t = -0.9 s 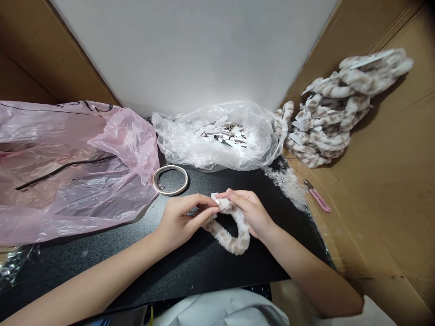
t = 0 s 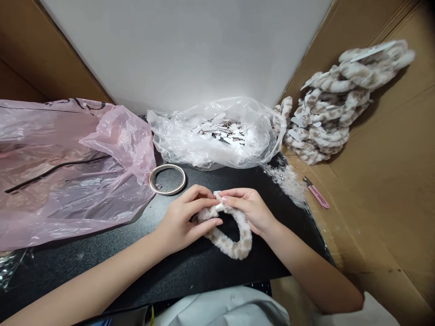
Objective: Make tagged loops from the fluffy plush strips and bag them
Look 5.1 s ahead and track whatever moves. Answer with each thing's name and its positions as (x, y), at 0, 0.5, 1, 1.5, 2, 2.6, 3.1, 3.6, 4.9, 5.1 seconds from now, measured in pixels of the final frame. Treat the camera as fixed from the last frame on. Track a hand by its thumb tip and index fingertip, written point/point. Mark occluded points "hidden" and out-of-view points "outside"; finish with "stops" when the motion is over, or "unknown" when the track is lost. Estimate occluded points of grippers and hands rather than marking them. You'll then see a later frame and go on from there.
fluffy white and brown plush loop with tag: (227, 231) (227, 236) (226, 241) (224, 243) (219, 234) (218, 232) (226, 221) (226, 222) (219, 230) (221, 230)
left hand: (217, 213)/(222, 204) (217, 212)/(223, 213) (221, 215)/(225, 219) (220, 215)/(217, 215) (217, 208)/(207, 208) (216, 212)/(201, 209) (211, 213)/(216, 217) (214, 219)/(217, 223) (218, 206)/(210, 202) (214, 198)/(216, 199)
right hand: (220, 201)/(218, 194) (218, 199)/(220, 195) (220, 199)/(227, 189) (219, 200)/(227, 192) (223, 210)/(218, 214) (221, 213)/(218, 218) (225, 192)/(218, 205) (221, 200)/(216, 201) (214, 207)/(215, 201) (216, 206)/(224, 197)

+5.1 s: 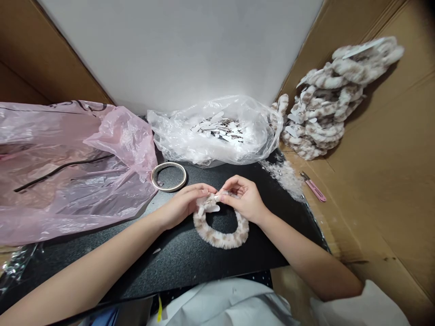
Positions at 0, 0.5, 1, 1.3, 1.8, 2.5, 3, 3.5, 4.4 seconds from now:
fluffy white and brown plush loop with tag: (221, 223) (219, 218) (220, 217) (222, 220) (217, 220) (218, 223) (220, 214) (224, 207) (220, 216)
thin roll of white tape: (169, 177) (169, 177) (169, 177) (169, 177) (169, 177) (169, 177) (169, 177) (174, 173) (199, 189)
left hand: (213, 192)/(216, 194) (211, 191)/(215, 209) (215, 199)/(214, 213) (218, 205)/(208, 217) (217, 206)/(217, 210) (214, 202)/(219, 211) (210, 187)/(215, 197) (175, 187)/(173, 190) (204, 206)/(203, 207)
right hand: (216, 200)/(224, 192) (218, 200)/(217, 184) (222, 197)/(218, 193) (218, 198)/(217, 202) (219, 204)/(213, 207) (215, 197)/(213, 199) (224, 187)/(219, 190) (231, 181)/(228, 178) (213, 196)/(218, 201)

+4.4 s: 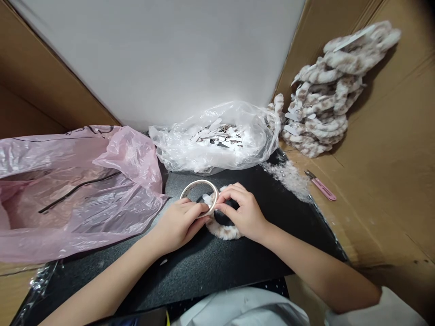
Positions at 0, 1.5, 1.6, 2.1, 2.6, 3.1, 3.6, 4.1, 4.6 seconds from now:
fluffy white and brown plush loop with tag: (225, 217) (225, 217) (225, 217) (225, 217) (227, 219) (227, 224) (222, 207) (224, 214) (225, 215)
thin roll of white tape: (199, 198) (172, 194) (175, 195) (170, 183) stops
short strip of white tape: hidden hidden hidden (242, 173) (227, 180) (230, 190) (248, 238) (226, 214) (229, 218)
left hand: (207, 215)/(206, 216) (181, 196)/(169, 214) (176, 192)/(163, 212) (185, 190)/(179, 193) (214, 190)/(219, 198) (223, 209)/(225, 217) (219, 200)/(218, 210) (223, 204)/(214, 204) (224, 206)/(217, 207)
right hand: (215, 204)/(219, 209) (194, 202)/(197, 204) (199, 210)/(199, 210) (245, 196)/(240, 164) (231, 195)/(237, 176) (235, 202)/(238, 188) (235, 214)/(230, 224) (222, 208)/(217, 174) (224, 206)/(217, 179)

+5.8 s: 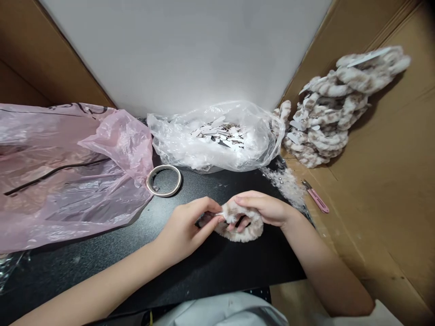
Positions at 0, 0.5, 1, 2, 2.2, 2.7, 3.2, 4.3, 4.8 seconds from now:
fluffy white and brown plush loop with tag: (239, 222) (239, 228) (240, 229) (239, 231) (239, 231) (232, 234) (227, 237) (218, 222) (217, 224)
short strip of white tape: (220, 215) (221, 211) (222, 205) (224, 210) (226, 206) (222, 207) (218, 216) (217, 211) (215, 208)
left hand: (220, 218)/(221, 217) (222, 222)/(225, 223) (223, 220)/(225, 217) (220, 228)/(230, 225) (221, 228)/(231, 224) (223, 223)/(216, 226) (221, 218)/(221, 223) (213, 209)/(219, 209) (217, 210)/(215, 208)
right hand: (232, 200)/(226, 214) (222, 204)/(220, 210) (223, 209)/(227, 194) (224, 206)/(229, 204) (221, 211)/(230, 193) (221, 212)/(229, 197) (226, 216)/(223, 216) (221, 218)/(229, 204) (219, 215)/(225, 204)

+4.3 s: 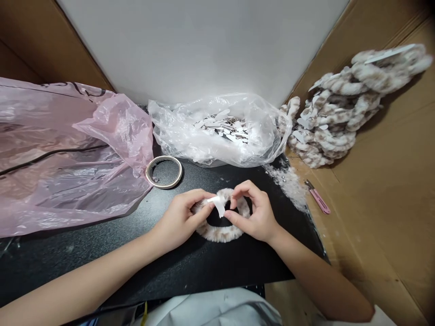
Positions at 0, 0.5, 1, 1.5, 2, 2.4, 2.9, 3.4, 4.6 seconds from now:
fluffy white and brown plush loop with tag: (221, 217) (219, 219) (218, 225) (222, 226) (232, 226) (217, 218) (208, 225) (211, 229) (211, 234)
left hand: (215, 204)/(220, 204) (219, 205)/(216, 202) (223, 207)/(214, 209) (215, 198)/(214, 200) (220, 206)/(215, 218) (207, 197)/(205, 205) (201, 198)/(187, 207) (209, 194)/(205, 209) (208, 200)/(206, 217)
right hand: (223, 214)/(232, 199) (220, 210)/(227, 199) (218, 207)/(214, 200) (224, 199)/(221, 202) (228, 201)/(229, 206) (223, 202)/(224, 196) (225, 202)/(234, 214) (230, 204)/(228, 217) (228, 208)/(228, 212)

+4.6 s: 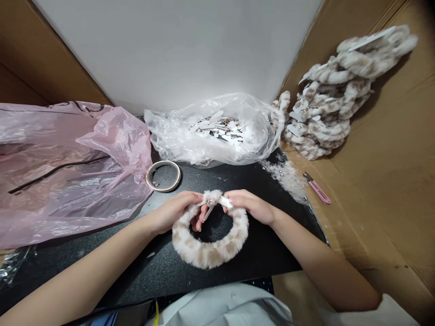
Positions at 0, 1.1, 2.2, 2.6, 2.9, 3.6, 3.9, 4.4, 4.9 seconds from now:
fluffy white and brown plush loop with tag: (210, 231) (213, 231) (213, 237) (213, 235) (212, 234) (213, 238) (217, 239) (219, 235) (215, 229)
left hand: (206, 199)/(204, 216) (213, 206)/(209, 213) (215, 211)/(211, 217) (213, 206)/(208, 211) (215, 205)/(209, 208) (217, 210)/(211, 213) (216, 206)/(212, 211) (215, 209)/(217, 203) (214, 205)/(215, 202)
right hand: (225, 205)/(226, 209) (220, 196)/(223, 202) (221, 201)/(220, 205) (216, 206)/(218, 212) (216, 206)/(217, 211) (219, 212)/(219, 212) (220, 209)/(218, 210) (221, 207)/(223, 204) (226, 210)/(223, 221)

